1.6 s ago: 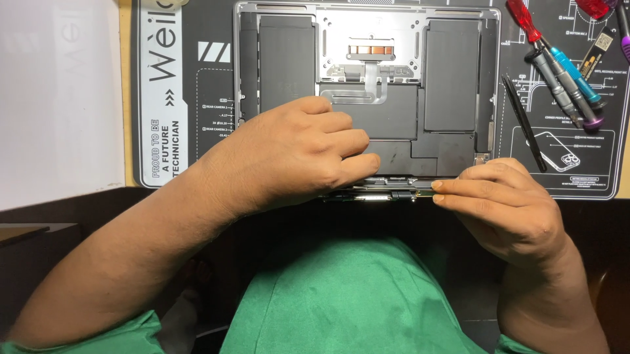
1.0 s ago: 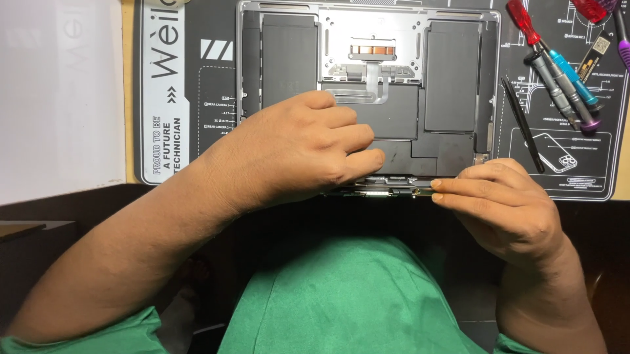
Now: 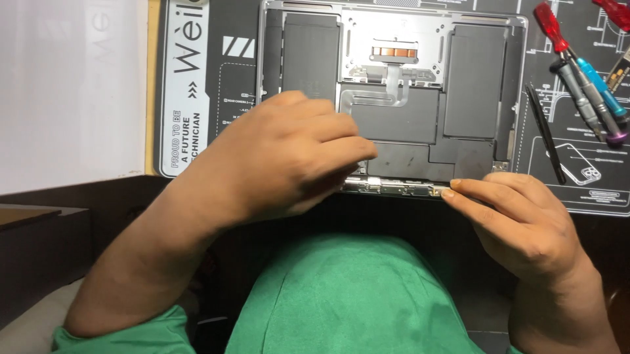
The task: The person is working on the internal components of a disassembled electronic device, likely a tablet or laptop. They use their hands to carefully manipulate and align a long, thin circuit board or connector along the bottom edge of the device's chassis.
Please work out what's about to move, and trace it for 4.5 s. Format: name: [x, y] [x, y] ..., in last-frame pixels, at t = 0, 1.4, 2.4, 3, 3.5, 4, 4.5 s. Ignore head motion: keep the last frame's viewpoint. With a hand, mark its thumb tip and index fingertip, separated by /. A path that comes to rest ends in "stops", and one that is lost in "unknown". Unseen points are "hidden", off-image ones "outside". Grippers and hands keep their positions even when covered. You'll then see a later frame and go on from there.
left hand: [349, 159]/[357, 155] [293, 177]/[296, 177] [293, 176]/[296, 173] [291, 172]/[296, 169] [288, 173]/[286, 173] [299, 168]/[309, 170] [310, 167]/[310, 171]
right hand: [464, 196]/[449, 193] [455, 187]/[444, 186] [459, 189]/[453, 177] [461, 198]/[459, 183] [461, 201]/[467, 186] [463, 205]/[471, 191] [460, 206]/[466, 198]

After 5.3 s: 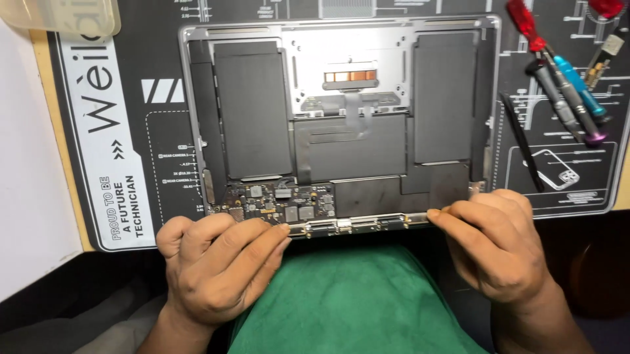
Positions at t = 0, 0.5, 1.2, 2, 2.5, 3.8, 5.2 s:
left hand: [282, 233]/[284, 228] [283, 236]/[294, 235] [287, 241]/[293, 230] [277, 243]/[286, 231] [270, 246]/[287, 235] [300, 249]/[299, 234] [311, 256]/[335, 241]
right hand: [450, 224]/[434, 214] [447, 229]/[438, 217] [449, 228]/[437, 215] [443, 227]/[438, 222] [443, 223]/[438, 222] [407, 244]/[416, 222] [374, 260]/[383, 238]

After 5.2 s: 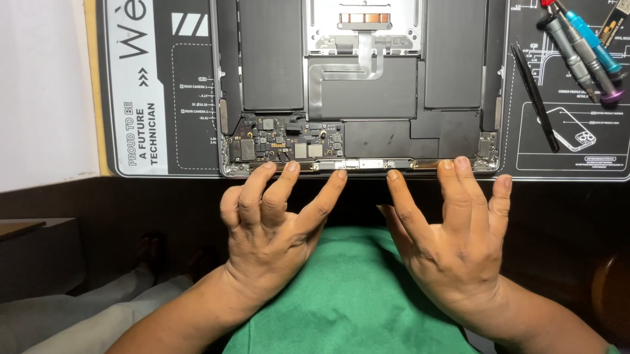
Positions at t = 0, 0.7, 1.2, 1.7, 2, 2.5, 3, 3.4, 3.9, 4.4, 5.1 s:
left hand: [319, 192]/[344, 174] [338, 199]/[342, 169] [320, 191]/[346, 171] [292, 184]/[346, 169] [282, 186]/[346, 170] [311, 186]/[334, 172] [345, 172]/[334, 143] [338, 151]/[347, 156] [346, 154]/[348, 161] [333, 159]/[323, 165] [327, 151]/[316, 170]
right hand: [383, 205]/[392, 175] [372, 210]/[385, 171] [369, 211]/[381, 170] [371, 218]/[393, 172] [367, 212]/[391, 170] [389, 210]/[406, 176] [386, 210]/[410, 175] [386, 210]/[410, 175] [387, 214]/[410, 175] [393, 213]/[415, 177] [392, 213]/[415, 177]

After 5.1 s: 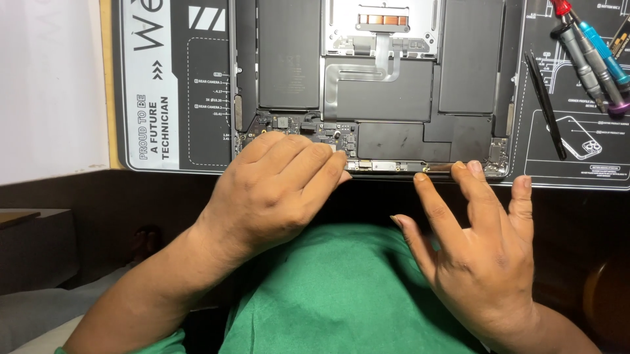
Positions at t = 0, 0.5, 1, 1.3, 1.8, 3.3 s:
left hand: [340, 151]/[328, 170] [330, 153]/[331, 169] [334, 158]/[334, 170] [336, 167]/[335, 180] [354, 180]/[348, 166] [343, 160]/[349, 170]
right hand: [398, 214]/[422, 180] [404, 211]/[437, 172] [421, 192]/[441, 161] [419, 196]/[437, 158] [415, 206]/[423, 172] [411, 219]/[397, 168]

